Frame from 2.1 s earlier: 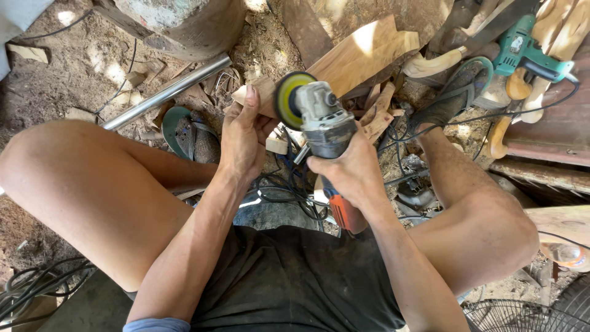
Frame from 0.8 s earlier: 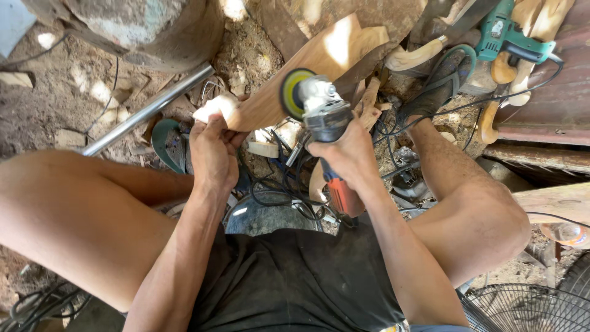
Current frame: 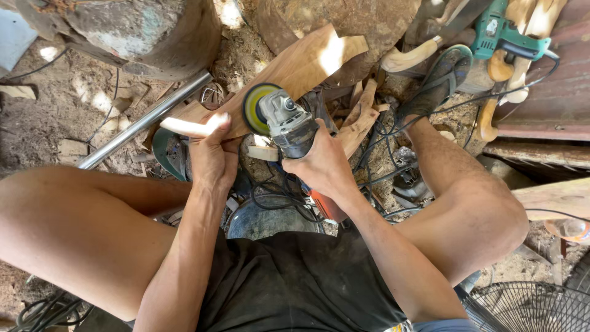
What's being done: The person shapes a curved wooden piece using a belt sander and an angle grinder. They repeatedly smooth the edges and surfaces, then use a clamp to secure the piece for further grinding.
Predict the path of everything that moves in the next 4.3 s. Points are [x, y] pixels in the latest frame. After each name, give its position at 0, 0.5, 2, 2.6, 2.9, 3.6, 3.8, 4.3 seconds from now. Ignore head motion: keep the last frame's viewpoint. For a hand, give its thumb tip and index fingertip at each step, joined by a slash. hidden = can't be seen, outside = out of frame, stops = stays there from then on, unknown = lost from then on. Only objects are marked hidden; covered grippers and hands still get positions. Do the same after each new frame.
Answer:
curved flat wooden piece: [272, 81] [267, 93] [261, 93] [249, 95] [247, 97] [244, 97] [241, 98] [246, 100]
orange and black angle grinder: [299, 148] [340, 112] [356, 102] [372, 97] [345, 105] [360, 99] [315, 125] [358, 103]
left hand: [226, 119]/[221, 109] [227, 120]/[221, 113] [206, 128]/[204, 118] [189, 121]/[187, 107] stops
right hand: [286, 164]/[307, 129] [323, 122]/[331, 110] [340, 112]/[354, 98] [354, 106]/[365, 93] [329, 116]/[357, 90] [341, 108]/[350, 94] [304, 146]/[318, 126] [339, 110]/[355, 91]

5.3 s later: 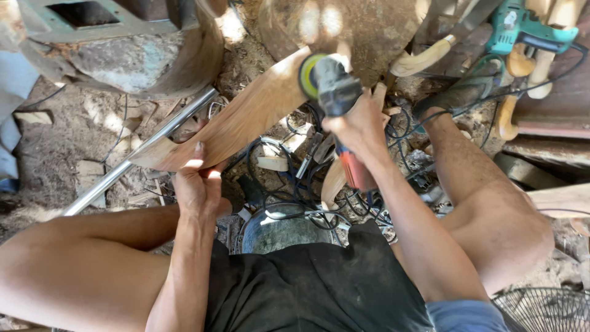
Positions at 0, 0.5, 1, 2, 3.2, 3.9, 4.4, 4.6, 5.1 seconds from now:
curved flat wooden piece: [244, 116] [244, 120] [249, 112] [251, 113] [254, 111] [254, 109] [251, 113] [255, 112] [250, 112]
orange and black angle grinder: [340, 111] [325, 128] [360, 103] [358, 106] [361, 101] [348, 108] [327, 127] [360, 106] [316, 129]
left hand: [198, 145]/[200, 129] [197, 146]/[192, 131] [196, 147]/[189, 135] [201, 144]/[198, 128] [199, 142]/[195, 129] [199, 143]/[195, 131] [198, 142]/[195, 128] [198, 142]/[198, 126] [197, 141]/[192, 126]
right hand: [325, 126]/[335, 106] [310, 145]/[323, 121] [341, 115]/[358, 97] [336, 115]/[349, 96] [347, 110]/[356, 97] [331, 123]/[345, 103] [317, 144]/[329, 121] [344, 115]/[366, 89] [309, 149]/[317, 130]

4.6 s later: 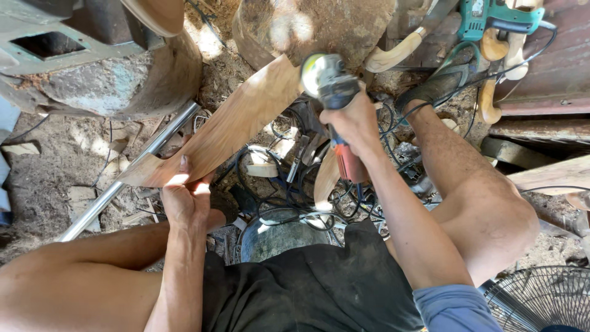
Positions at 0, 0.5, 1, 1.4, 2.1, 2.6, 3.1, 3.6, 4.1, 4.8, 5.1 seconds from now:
curved flat wooden piece: [232, 123] [228, 123] [231, 119] [224, 122] [229, 126] [238, 104] [257, 60] [257, 60] [257, 60] [137, 52] [177, 41]
orange and black angle grinder: [339, 106] [299, 133] [324, 115] [290, 138] [301, 137] [414, 92] [403, 98] [407, 95] [279, 112] [236, 140] [259, 112]
left hand: [181, 157]/[181, 141] [180, 156]/[174, 141] [182, 154]/[181, 141] [180, 154]/[180, 139] [182, 156]/[181, 142] [175, 153]/[174, 141] [365, 178]/[343, 135] [379, 174]/[362, 127] [300, 167]/[275, 149] [267, 177]/[239, 174] [289, 141]/[257, 140]
right hand: [324, 116]/[345, 89] [293, 153]/[300, 134] [306, 127]/[321, 96] [287, 161]/[296, 137] [295, 155]/[307, 143] [395, 88]/[401, 81] [406, 75]/[389, 77] [413, 84]/[382, 75] [309, 123]/[307, 108] [262, 92]/[265, 79] [368, 26]/[332, 46]

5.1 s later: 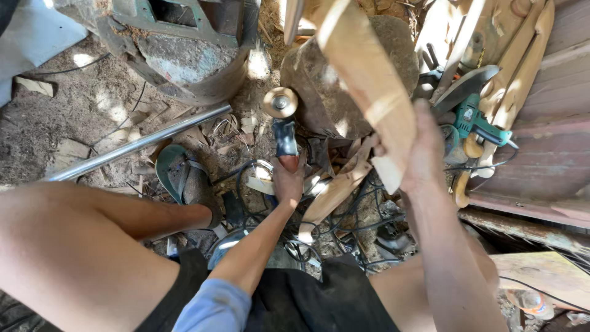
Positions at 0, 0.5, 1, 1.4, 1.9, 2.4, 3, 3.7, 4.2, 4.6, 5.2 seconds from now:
curved flat wooden piece: [364, 69] [585, 83] [539, 99] outside [381, 74] [332, 21] [387, 40] [397, 38] outside outside outside
orange and black angle grinder: [285, 134] [291, 142] [296, 139] stops
left hand: [301, 167]/[273, 157] [309, 174]/[278, 164] [357, 126]/[346, 122] [396, 167]/[378, 137] [309, 172]/[321, 160] outside/[182, 23] outside/[174, 23] [316, 136]/[325, 128] [308, 89]/[315, 85] [298, 63]/[301, 57] [293, 49]/[304, 42]
right hand: [420, 102]/[384, 105] [505, 116]/[466, 89] [421, 107]/[410, 80] [398, 96]/[388, 72] [375, 65]/[343, 73] [370, 57]/[334, 52] [370, 62]/[333, 58] [370, 44]/[342, 49] outside/[326, 4] outside outside

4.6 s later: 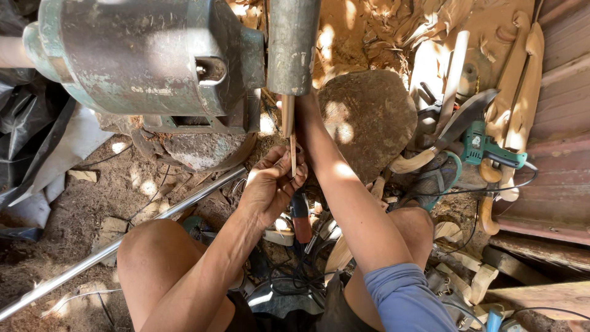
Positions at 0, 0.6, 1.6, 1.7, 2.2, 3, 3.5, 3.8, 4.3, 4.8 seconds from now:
curved flat wooden piece: [293, 103] [292, 107] [295, 112] [294, 110] [294, 109] [288, 125] [286, 150] [285, 177] [285, 204] [284, 224]
left hand: [288, 154]/[289, 150] [282, 142]/[291, 135] [268, 136]/[282, 131] [273, 139]/[291, 130] [296, 159]/[297, 148] [300, 209]/[295, 193] [301, 252]/[293, 226] [298, 282]/[294, 257] [299, 318]/[297, 300] outside/[295, 318]
right hand: [291, 77]/[286, 85] [292, 72]/[283, 85] [295, 63]/[287, 84] [292, 66]/[284, 86] [295, 67]/[288, 95] [297, 107]/[293, 90] [292, 144]/[280, 157] [295, 181]/[290, 155] [296, 223]/[289, 188] [296, 253]/[287, 214]

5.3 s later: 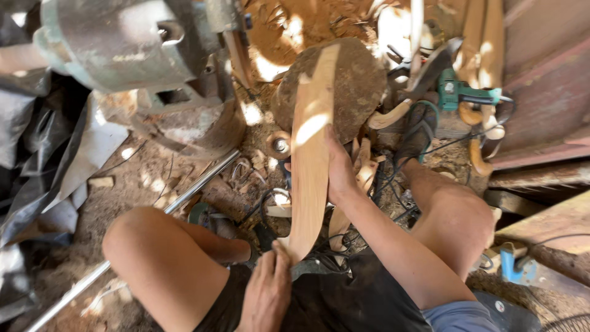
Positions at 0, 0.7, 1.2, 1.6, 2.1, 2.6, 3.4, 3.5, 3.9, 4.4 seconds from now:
curved flat wooden piece: [311, 157] [286, 168] [266, 148] [274, 165] [339, 120] [324, 114] [288, 96] [277, 94] [260, 97] [263, 91]
left hand: [285, 265]/[278, 239] [301, 180]/[282, 163] [272, 145]/[264, 133] [294, 199]/[287, 176] [304, 180]/[287, 154] [330, 171]/[339, 160] [301, 175]/[295, 154] [289, 168]/[290, 151] [258, 139]/[264, 132] [237, 108]/[254, 99]
right hand: [328, 127]/[300, 133] [279, 88]/[264, 100] [259, 71]/[258, 58] [268, 107]/[269, 88] [324, 135]/[327, 126] [317, 127]/[323, 110] [299, 86]/[288, 83] [289, 78]/[270, 91] [266, 63]/[259, 90] [256, 55]/[265, 61]

